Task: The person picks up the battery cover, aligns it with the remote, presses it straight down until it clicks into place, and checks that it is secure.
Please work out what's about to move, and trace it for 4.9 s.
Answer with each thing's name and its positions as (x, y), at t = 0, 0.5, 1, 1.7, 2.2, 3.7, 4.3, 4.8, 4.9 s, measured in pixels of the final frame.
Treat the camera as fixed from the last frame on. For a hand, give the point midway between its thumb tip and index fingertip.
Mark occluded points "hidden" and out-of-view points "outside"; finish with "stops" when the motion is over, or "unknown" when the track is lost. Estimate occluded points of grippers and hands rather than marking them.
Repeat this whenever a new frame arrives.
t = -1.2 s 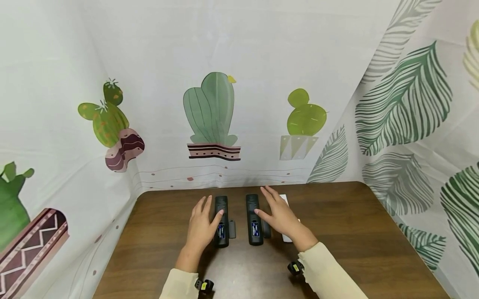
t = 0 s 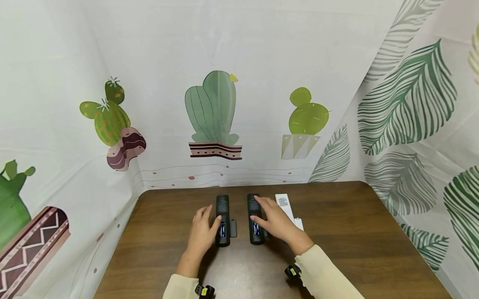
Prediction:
left hand: (217, 212) (216, 215) (216, 217) (217, 222) (217, 223) (220, 227) (222, 230) stops
right hand: (255, 207) (253, 210) (250, 214) (244, 219) (240, 223) (233, 227) stops

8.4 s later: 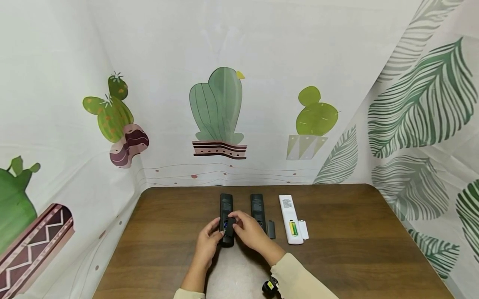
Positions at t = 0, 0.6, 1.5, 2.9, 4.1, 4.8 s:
black remote control: (226, 219) (228, 217) (237, 214) stops
black battery cover: (230, 227) (231, 225) (238, 224) stops
left hand: (223, 226) (224, 224) (233, 226) stops
right hand: (232, 221) (234, 219) (239, 218) (242, 220) stops

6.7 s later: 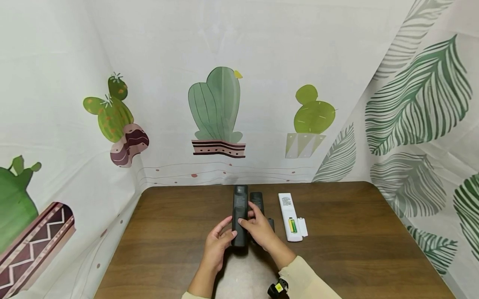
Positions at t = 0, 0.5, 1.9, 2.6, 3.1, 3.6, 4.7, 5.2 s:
black remote control: (240, 215) (239, 215) (228, 215) (226, 217) stops
black battery cover: (239, 227) (239, 226) (228, 226) (226, 228) stops
left hand: (236, 226) (235, 226) (224, 223) stops
right hand: (246, 211) (244, 211) (234, 226) (231, 227) (231, 229) (231, 228) (233, 228) (239, 223)

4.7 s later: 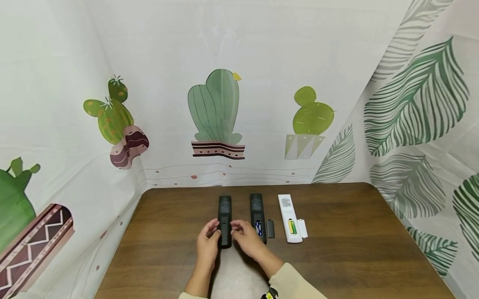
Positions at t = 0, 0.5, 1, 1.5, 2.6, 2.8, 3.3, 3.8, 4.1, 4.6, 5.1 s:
left hand: (219, 226) (223, 226) (228, 225) (234, 228) (241, 230) (242, 230) (246, 232) (250, 233) (252, 233) stops
right hand: (233, 229) (239, 224) (247, 223) (253, 222) (269, 222) (270, 223) (269, 224) stops

